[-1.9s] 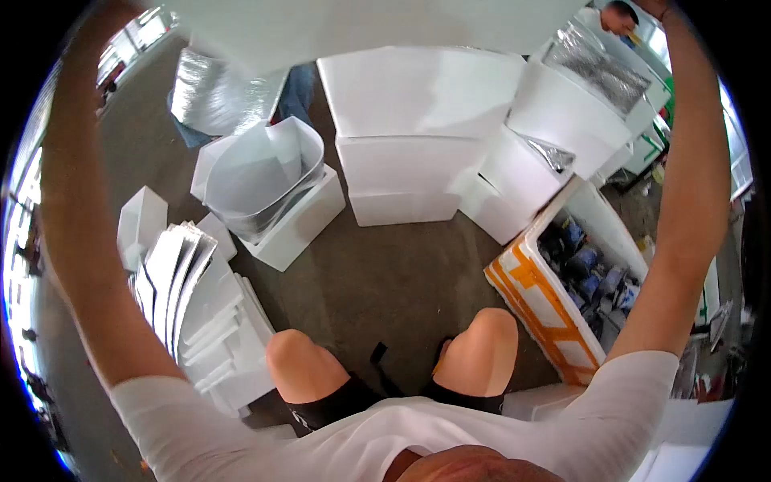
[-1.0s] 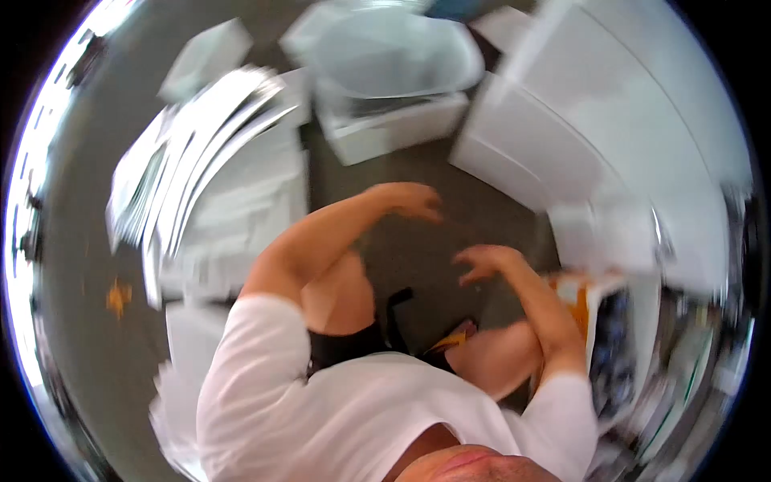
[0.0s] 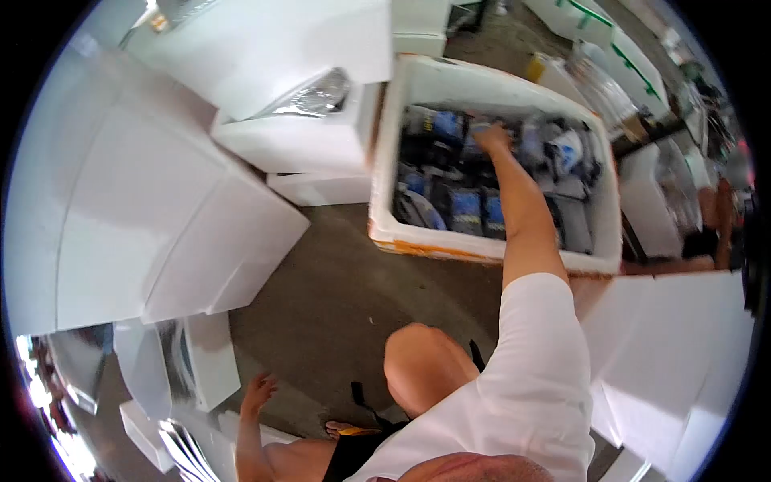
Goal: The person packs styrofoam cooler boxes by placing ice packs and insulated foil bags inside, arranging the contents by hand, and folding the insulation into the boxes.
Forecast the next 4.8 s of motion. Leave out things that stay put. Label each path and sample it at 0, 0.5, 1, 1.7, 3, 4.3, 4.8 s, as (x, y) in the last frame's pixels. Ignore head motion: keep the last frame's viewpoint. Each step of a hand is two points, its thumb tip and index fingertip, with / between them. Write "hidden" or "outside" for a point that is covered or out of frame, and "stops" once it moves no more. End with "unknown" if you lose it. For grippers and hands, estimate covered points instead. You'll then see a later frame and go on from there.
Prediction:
blue and black ice pack: (482, 135) (476, 144) (452, 179) (190, 387) (139, 400) (140, 408) (154, 423)
left hand: (273, 378)/(268, 371) (273, 383)/(270, 374) (263, 373)/(257, 356) (171, 406)/(182, 385) (265, 376)/(265, 365) (269, 384)/(271, 372) (267, 383)/(270, 372)
right hand: (470, 134)/(503, 121) (453, 150)/(481, 136) (479, 202)/(452, 149) (181, 399)/(182, 384) (148, 433)/(122, 392) (156, 449)/(130, 407) (176, 462)/(138, 422)

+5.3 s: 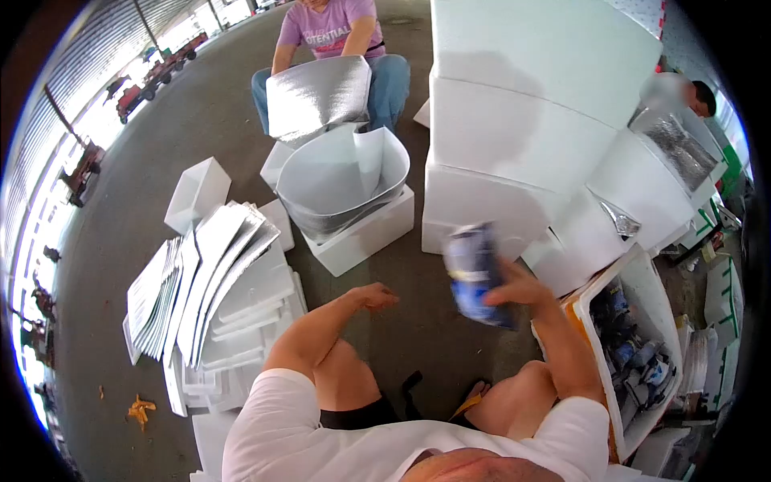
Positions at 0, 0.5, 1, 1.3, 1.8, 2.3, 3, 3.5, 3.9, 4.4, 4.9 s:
blue and black ice pack: (477, 275) (646, 345) hidden hidden hidden hidden hidden hidden hidden hidden hidden
white styrofoam box: (361, 235) (361, 235) (361, 235) (361, 235) (305, 284) (364, 293) (438, 302) stops
insulated foil bag: (342, 180) (342, 180) (342, 180) (342, 180) (347, 213) (436, 286) (494, 278) stops
blue and black ice pack: hidden hidden hidden hidden hidden hidden hidden (620, 326) (517, 276) (452, 290) (456, 284)
left hand: (398, 300)/(394, 302) (405, 296)/(401, 299) (392, 270)/(384, 261) (315, 239)/(306, 241) (306, 276)/(306, 269) (356, 314)/(363, 306) (395, 273)/(394, 266) (410, 235)/(404, 230) (425, 278)/(430, 282) (421, 293)/(425, 288) (403, 281)/(404, 274)
right hand: (488, 304)/(468, 266) (639, 344)/(650, 345) (610, 350)/(625, 339) (617, 280)/(623, 272) (434, 274)/(444, 262) (498, 333)/(492, 332) (637, 327)/(643, 322) (620, 336)/(626, 328) (496, 276)/(495, 279) (430, 290)/(446, 284) (670, 334)/(680, 340)

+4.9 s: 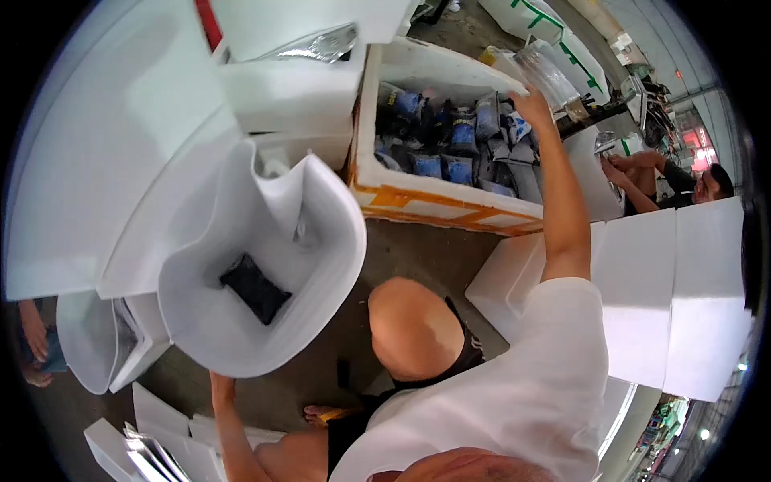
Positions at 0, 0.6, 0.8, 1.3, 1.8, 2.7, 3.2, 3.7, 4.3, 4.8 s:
insulated foil bag: (263, 263) (263, 263) (263, 263) (263, 263) (263, 263) (263, 263) (274, 260) (263, 247) (270, 256) (273, 252)
blue and black ice pack: (516, 124) (502, 110) (414, 95) (301, 235) (298, 239) (295, 249) (295, 249) hidden hidden hidden
left hand: (225, 350)/(219, 337) (235, 341)/(228, 327) (240, 334)/(235, 320) (237, 332)/(218, 321) (237, 331)/(218, 321) (243, 338)/(205, 321) (273, 314)/(231, 278) (278, 274)/(260, 272) (294, 271)/(282, 259) (270, 306)/(260, 294)
right hand: (510, 91)/(526, 86) (509, 88)/(502, 92) (449, 95)/(399, 110) (285, 252)/(296, 213) (291, 254)/(272, 216) (278, 282)/(257, 269) (334, 230)/(305, 198) (280, 241)/(280, 233) (281, 275)/(265, 269) (280, 268)/(268, 258)

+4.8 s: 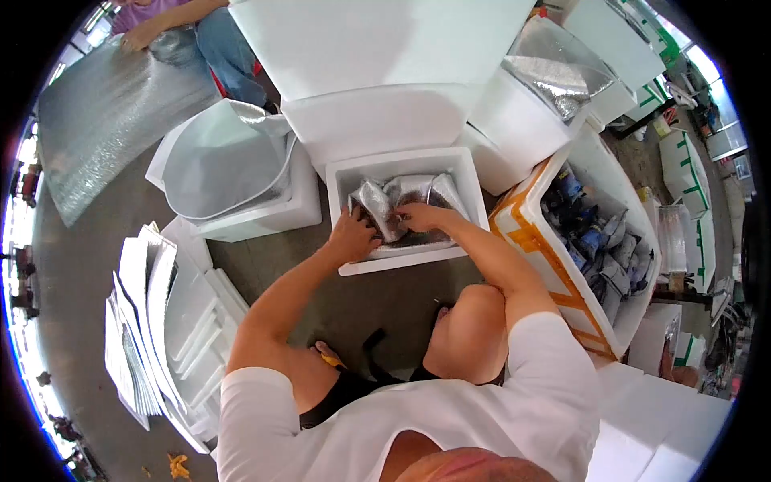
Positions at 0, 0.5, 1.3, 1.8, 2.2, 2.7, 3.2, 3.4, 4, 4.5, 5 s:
white styrofoam box: (407, 223) (407, 223) (407, 223) (407, 223) (404, 214) (404, 219) (404, 225) (410, 226) (406, 236) (398, 265) (500, 256)
insulated foil bag: (407, 210) (399, 205) (399, 205) (402, 208) (404, 211) (404, 220) (399, 226) (403, 223) (402, 237) (391, 268) (491, 269)
left hand: (378, 242)/(376, 228) (349, 216)/(343, 218) (329, 216)/(332, 222) (327, 226)/(325, 221) (336, 210)/(337, 214) (348, 228)/(342, 226) (343, 230)/(325, 214) (349, 230)/(327, 209) (346, 249)/(342, 239) (301, 274)/(309, 256) (242, 326)/(324, 222)
right hand: (401, 225)/(396, 211) (440, 172)/(439, 162) (368, 261)/(376, 252) (377, 244)/(379, 233) (482, 228)/(497, 214) (474, 241)/(480, 232) (479, 243)/(481, 225) (485, 239)/(489, 242) (386, 291)/(410, 292) (409, 341)/(424, 327) (524, 396)/(536, 387)

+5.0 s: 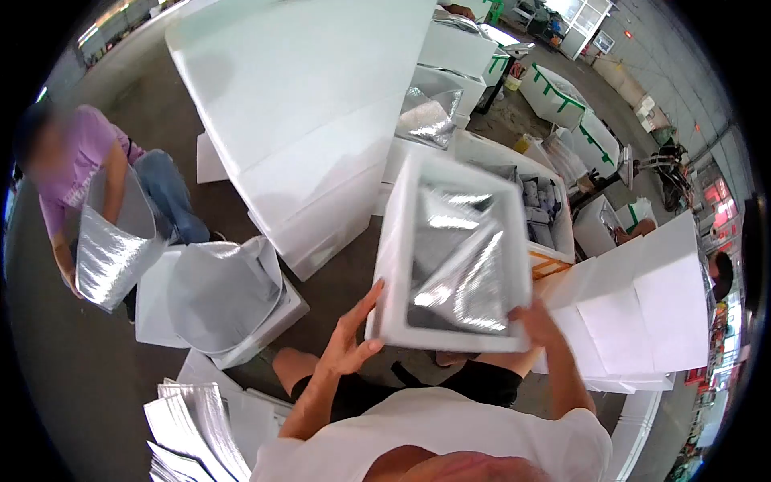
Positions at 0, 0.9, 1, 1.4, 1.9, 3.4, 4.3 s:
white styrofoam box: (455, 255) (460, 81) (447, 87) (439, 108) stops
insulated foil bag: (460, 259) (473, 38) (459, 48) (446, 63) (446, 69) stops
white styrofoam box: (265, 325) (265, 325) (265, 325) (265, 325) (265, 325) (377, 268) (376, 330)
insulated foil bag: (224, 295) (224, 295) (224, 295) (224, 295) (224, 295) (317, 323) (373, 273)
left hand: (381, 346)/(377, 286) (335, 347)/(326, 339) (335, 352)/(325, 344) (326, 356)/(315, 348) (314, 349)/(305, 341) (268, 387)/(260, 375) (290, 330)/(286, 324)
right hand: (514, 314)/(518, 307) (500, 70)/(496, 79) (476, 78)/(474, 87) (465, 78)/(457, 89) (470, 181)/(469, 184) (388, 286)/(374, 296) (550, 246)/(553, 241)

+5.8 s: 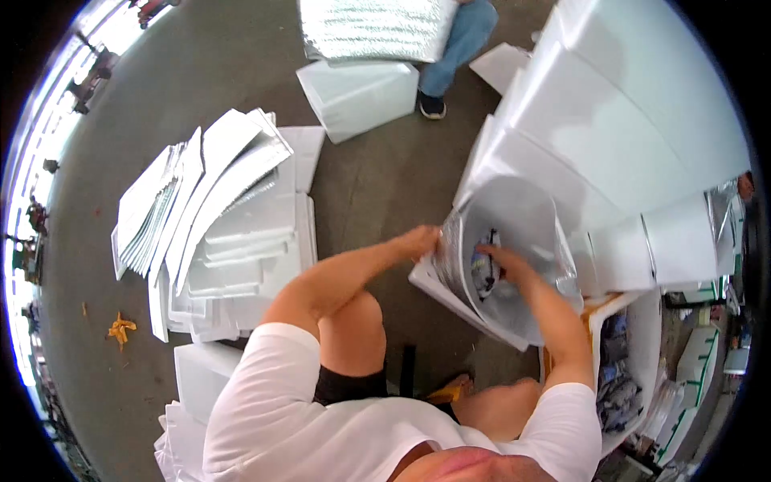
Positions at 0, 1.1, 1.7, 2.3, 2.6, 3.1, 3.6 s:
frosted black ice pack: (485, 265) (464, 274) stops
blue and black ice pack: hidden hidden (620, 414) (622, 410) (652, 375) (509, 282) (494, 283)
left hand: (441, 235)/(443, 237) (438, 262)/(438, 267) (445, 249)/(445, 251) (459, 246)/(459, 247) (448, 246)/(449, 244) (441, 250)/(444, 247) (441, 247)/(444, 245)
right hand: (477, 246)/(481, 253) (612, 340)/(590, 321) (613, 357)/(621, 360) (617, 407)/(630, 415) (661, 376)/(655, 367) (492, 278)/(515, 274) (484, 284)/(513, 271)

